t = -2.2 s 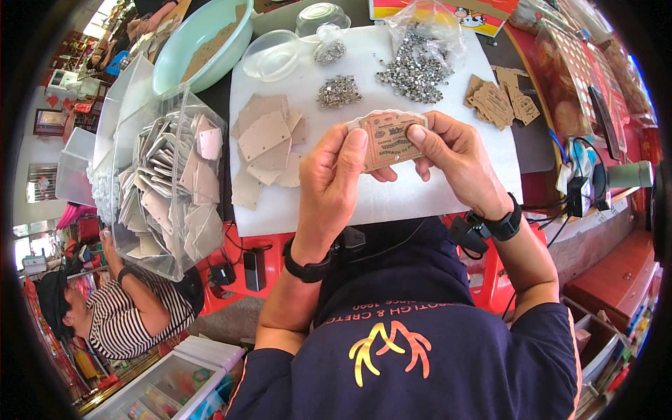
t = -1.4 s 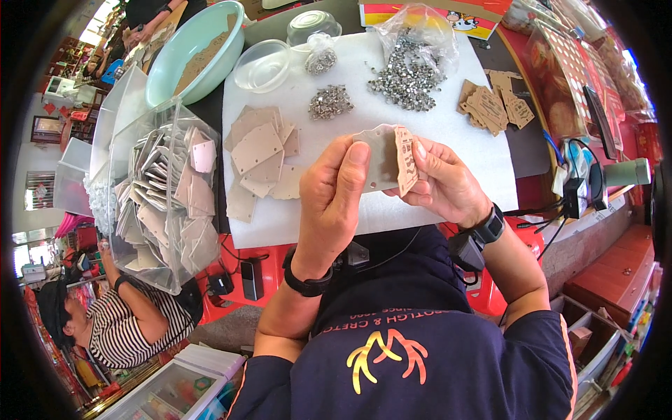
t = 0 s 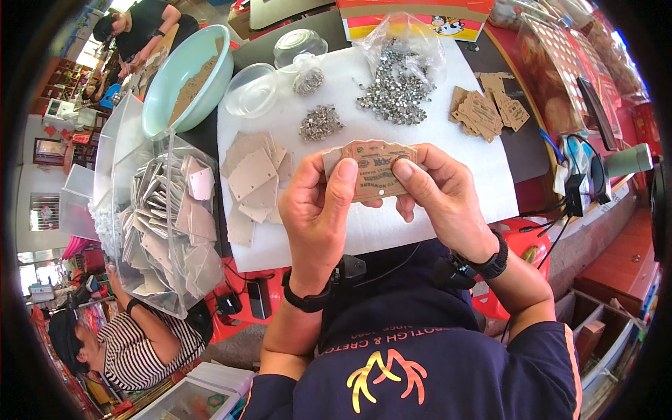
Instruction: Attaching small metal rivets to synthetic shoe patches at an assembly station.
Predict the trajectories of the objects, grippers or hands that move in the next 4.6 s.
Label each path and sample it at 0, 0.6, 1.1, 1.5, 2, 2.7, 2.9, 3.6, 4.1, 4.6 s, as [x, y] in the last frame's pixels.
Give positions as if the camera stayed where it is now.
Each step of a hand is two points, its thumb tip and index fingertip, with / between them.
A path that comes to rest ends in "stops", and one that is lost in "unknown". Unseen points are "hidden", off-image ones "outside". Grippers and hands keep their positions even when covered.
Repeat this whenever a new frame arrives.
brown printed shoe patch with grey backing: [372, 170] [387, 158] [393, 152] [380, 150] [360, 165] [360, 204] [356, 203] stops
left hand: [347, 163]/[356, 153] [362, 154]/[370, 138] [369, 147]/[369, 132] [354, 149]/[355, 131] [337, 164]/[340, 150] [345, 199]/[352, 190] stops
right hand: [402, 163]/[386, 167] [425, 144]/[379, 141] [430, 137]/[386, 136] [412, 138]/[378, 139] [384, 151]/[360, 157] [356, 127]/[362, 130] [350, 124]/[354, 125] [362, 117]/[365, 115] [356, 119]/[358, 117] [355, 123]/[359, 119]

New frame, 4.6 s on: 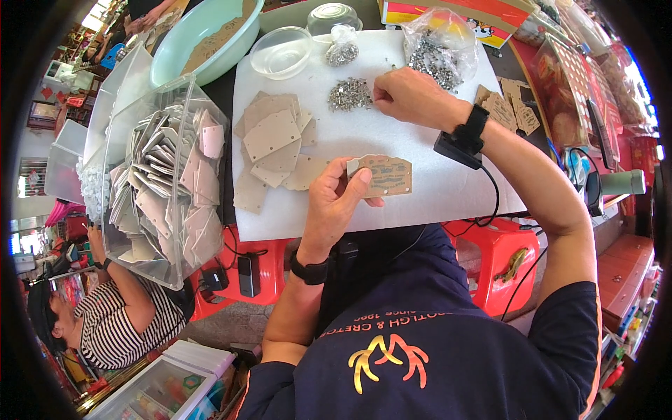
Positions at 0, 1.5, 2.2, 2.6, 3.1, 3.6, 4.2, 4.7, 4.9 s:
brown printed shoe patch with grey backing: [380, 176] [402, 169] [425, 181] [428, 186] [427, 185] [423, 178] [417, 172] [401, 173] [388, 176]
left hand: [367, 171]/[373, 163] [389, 162]/[395, 157] [416, 170]/[415, 166] [419, 178]/[412, 180] [418, 178]/[416, 175] [413, 168]/[411, 167] [408, 154]/[404, 145] [392, 153]/[392, 147] [378, 159]/[377, 152]
right hand: [383, 101]/[386, 98] [405, 122]/[409, 119] [413, 150]/[416, 154] [420, 161]/[423, 160] [423, 161]/[424, 161] [428, 165]/[421, 157] [425, 155]/[415, 147] [422, 170]/[420, 179] [408, 170]/[410, 181]

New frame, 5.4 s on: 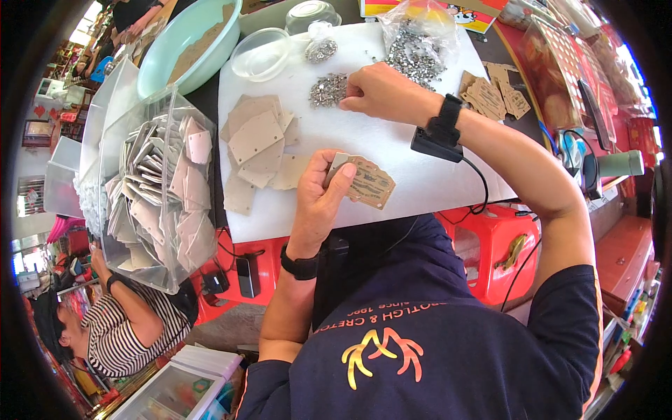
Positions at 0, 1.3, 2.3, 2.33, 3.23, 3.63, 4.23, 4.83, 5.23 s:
brown printed shoe patch with grey backing: [361, 180] [364, 166] [365, 153] [365, 153] [374, 153] [373, 152] [375, 151] [371, 146] [369, 146]
left hand: [348, 166]/[349, 158] [351, 150]/[353, 143] [345, 135]/[347, 129] [345, 134]/[347, 129] [361, 135]/[360, 125] [360, 133]/[359, 125] [363, 133]/[360, 126] [361, 131]/[356, 123] [356, 131]/[352, 120]
right hand: [347, 103]/[357, 99] [398, 120]/[403, 117] [398, 120]/[398, 117] [397, 119]/[398, 118] [390, 134]/[386, 144] [391, 132]/[387, 142] [393, 133]/[389, 142] [396, 142]/[386, 139] [393, 140]/[383, 139]

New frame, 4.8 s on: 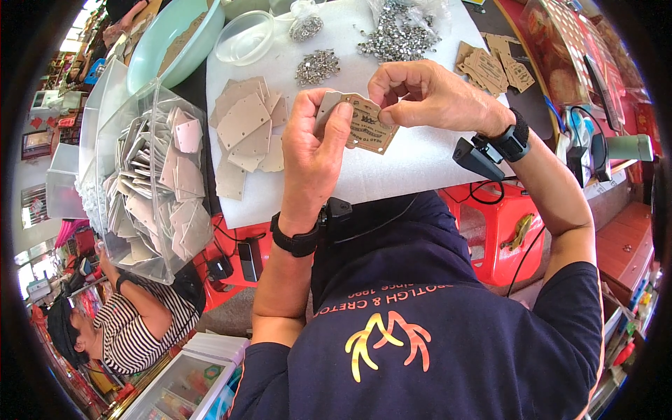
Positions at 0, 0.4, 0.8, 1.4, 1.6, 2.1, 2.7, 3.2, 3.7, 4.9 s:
brown printed shoe patch with grey backing: [359, 123] [356, 123] [350, 122] [322, 145] [328, 148] [332, 148] [340, 148] [341, 148] [339, 148] [319, 126]
left hand: [346, 107]/[342, 99] [341, 107]/[337, 97] [326, 109]/[326, 97] [308, 138]/[302, 125] [314, 139]/[308, 128] [320, 137]/[316, 127] [331, 135]/[326, 127] [332, 134]/[327, 126] [329, 134]/[324, 124] [303, 115]/[294, 104]
right hand: [386, 118]/[376, 115] [382, 116]/[372, 115] [375, 109]/[364, 112] [339, 88]/[345, 94] [344, 69]/[351, 73] [346, 63]/[353, 61] [344, 65]/[348, 63] [344, 64]/[348, 60] [351, 66]/[358, 62] [382, 85]/[381, 92]

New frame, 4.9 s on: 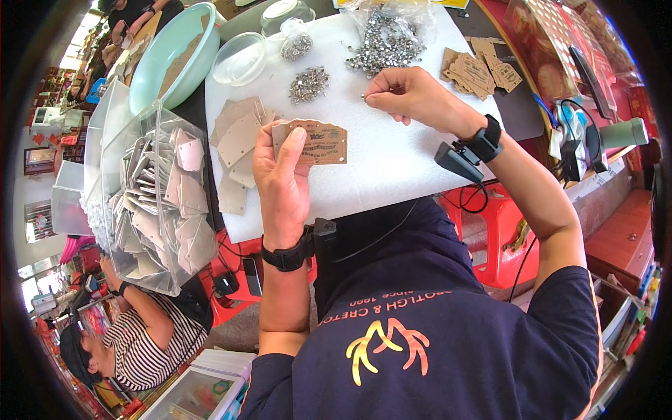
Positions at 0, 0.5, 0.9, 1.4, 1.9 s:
brown printed shoe patch with grey backing: [312, 142] [302, 159] [307, 167] [309, 166] [311, 164]
small silver rivet: [363, 97] [336, 111] stops
left hand: [297, 132]/[288, 122] [287, 152]/[281, 139] [294, 158]/[285, 147] [295, 160]/[288, 145] [298, 158]/[290, 144]
right hand: [370, 98]/[371, 104] [352, 81]/[349, 78] [351, 87]/[354, 82] [381, 90]/[381, 85] [373, 98]/[378, 93]

